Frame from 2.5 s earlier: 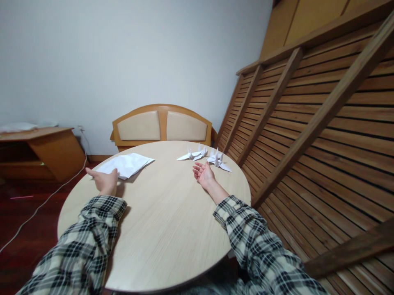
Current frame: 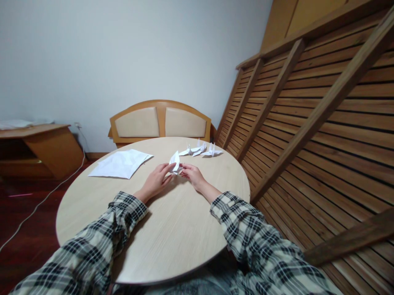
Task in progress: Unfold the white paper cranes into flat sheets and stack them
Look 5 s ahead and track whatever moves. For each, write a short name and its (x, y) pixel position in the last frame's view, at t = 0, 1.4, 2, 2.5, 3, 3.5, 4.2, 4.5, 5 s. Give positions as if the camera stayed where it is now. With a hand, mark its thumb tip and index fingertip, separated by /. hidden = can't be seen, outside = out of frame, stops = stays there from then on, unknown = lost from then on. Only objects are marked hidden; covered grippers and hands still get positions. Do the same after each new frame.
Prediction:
white paper crane: (176, 165) (176, 166) (175, 166) (174, 166) (175, 167) stops
left hand: (172, 176)/(176, 165) (170, 168)/(170, 165) (169, 170)/(169, 169) (170, 171)/(169, 173) (171, 172)/(171, 166) (171, 174)/(173, 170) (172, 179)/(173, 168) (176, 176)/(176, 168) (171, 169)/(171, 173)
right hand: (181, 171)/(177, 166) (175, 171)/(177, 177) (173, 173)/(177, 159) (174, 175)/(176, 162) (175, 174)/(176, 164) (175, 176)/(173, 165) (176, 176)/(176, 169) (180, 165)/(181, 164) (177, 173)/(174, 168)

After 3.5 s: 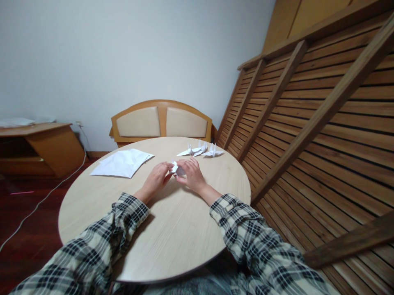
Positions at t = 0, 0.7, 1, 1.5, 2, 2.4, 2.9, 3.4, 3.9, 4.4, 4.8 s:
left hand: (172, 174)/(173, 170) (173, 179)/(174, 168) (177, 176)/(177, 168) (172, 169)/(172, 173) (175, 173)/(178, 169) (174, 171)/(174, 171) (173, 169)/(173, 172) (178, 175)/(175, 171) (176, 175)/(176, 165) (173, 172)/(173, 172) (165, 164)/(164, 166)
right hand: (176, 176)/(174, 165) (176, 176)/(177, 169) (181, 166)/(182, 164) (177, 173)/(175, 168) (178, 171)/(176, 171) (179, 172)/(179, 165) (180, 172)/(177, 168) (184, 163)/(185, 168) (187, 160)/(187, 165) (186, 165)/(189, 161) (179, 171)/(178, 164)

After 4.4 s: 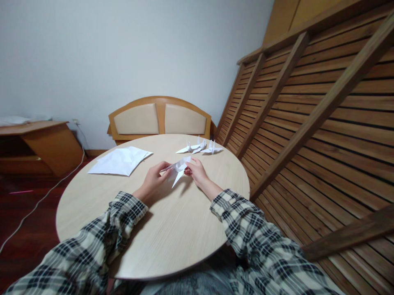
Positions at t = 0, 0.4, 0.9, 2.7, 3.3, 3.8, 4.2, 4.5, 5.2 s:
white paper crane: (179, 168) (168, 166) (172, 165) (173, 172) (174, 166) (177, 167) (177, 166) (174, 167) (171, 170)
left hand: (172, 169)/(172, 169) (164, 162)/(163, 163) (165, 165)/(165, 164) unknown
right hand: (185, 162)/(188, 158) (178, 168)/(177, 161) (179, 166)/(177, 158) (175, 168)/(175, 167) (179, 164)/(181, 164) (180, 163)/(182, 164) (181, 162)/(181, 163) (177, 164)/(179, 164) (177, 170)/(173, 160)

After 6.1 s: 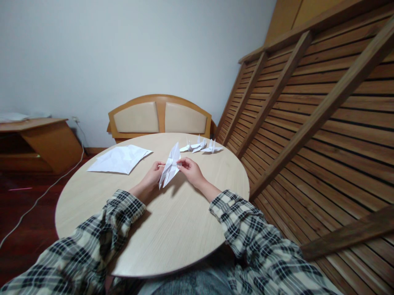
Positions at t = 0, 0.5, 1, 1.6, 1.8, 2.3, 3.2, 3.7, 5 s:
right hand: (177, 167)/(177, 163) (179, 165)/(174, 161) (178, 166)/(173, 163) (184, 171)/(178, 166) (184, 171)/(179, 167) (180, 173)/(182, 173) (178, 179)/(179, 171) (180, 179)/(179, 170) (184, 169)/(183, 175)

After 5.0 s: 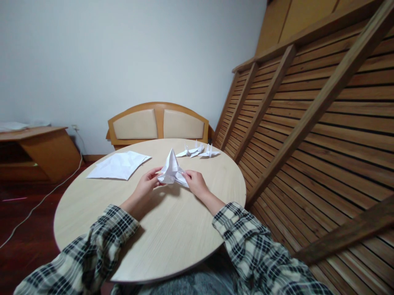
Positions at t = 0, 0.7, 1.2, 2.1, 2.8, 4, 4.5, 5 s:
white paper crane: (172, 170) (172, 175) (178, 169) (169, 172) (170, 175) (166, 176) (168, 171) (173, 175)
left hand: (165, 175)/(166, 169) (161, 179)/(166, 169) (175, 185)/(170, 167) (165, 175)/(164, 174) (167, 178)/(167, 181) (158, 170)/(157, 177) (164, 173)/(160, 174) (168, 179)/(166, 178)
right hand: (182, 173)/(181, 180) (183, 175)/(181, 178) (185, 170)/(188, 178) (174, 179)/(181, 186) (182, 177)/(182, 180) (180, 179)/(180, 182) (186, 166)/(184, 174) (176, 178)/(181, 179)

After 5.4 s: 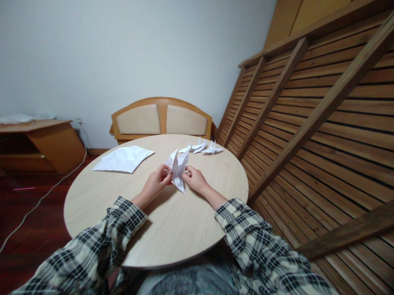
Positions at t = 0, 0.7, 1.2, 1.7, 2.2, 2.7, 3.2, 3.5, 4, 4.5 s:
white paper crane: (178, 169) (174, 170) (172, 169) (178, 167) (177, 166) (174, 167) (174, 169) (176, 166) (172, 173) (169, 176)
left hand: (173, 175)/(171, 173) (167, 169)/(165, 166) (166, 169)/(162, 165) (171, 174)/(169, 170) (165, 171)/(170, 169) (168, 172)/(165, 169) (160, 165)/(159, 171) (161, 166)/(160, 172) (164, 170)/(165, 154) (152, 160)/(152, 163)
right hand: (183, 175)/(183, 176) (178, 172)/(183, 178) (181, 172)/(185, 173) (187, 169)/(186, 176) (185, 172)/(185, 179) (181, 171)/(184, 181) (189, 172)/(186, 176) (190, 167)/(189, 172) (182, 173)/(187, 180) (184, 171)/(186, 178)

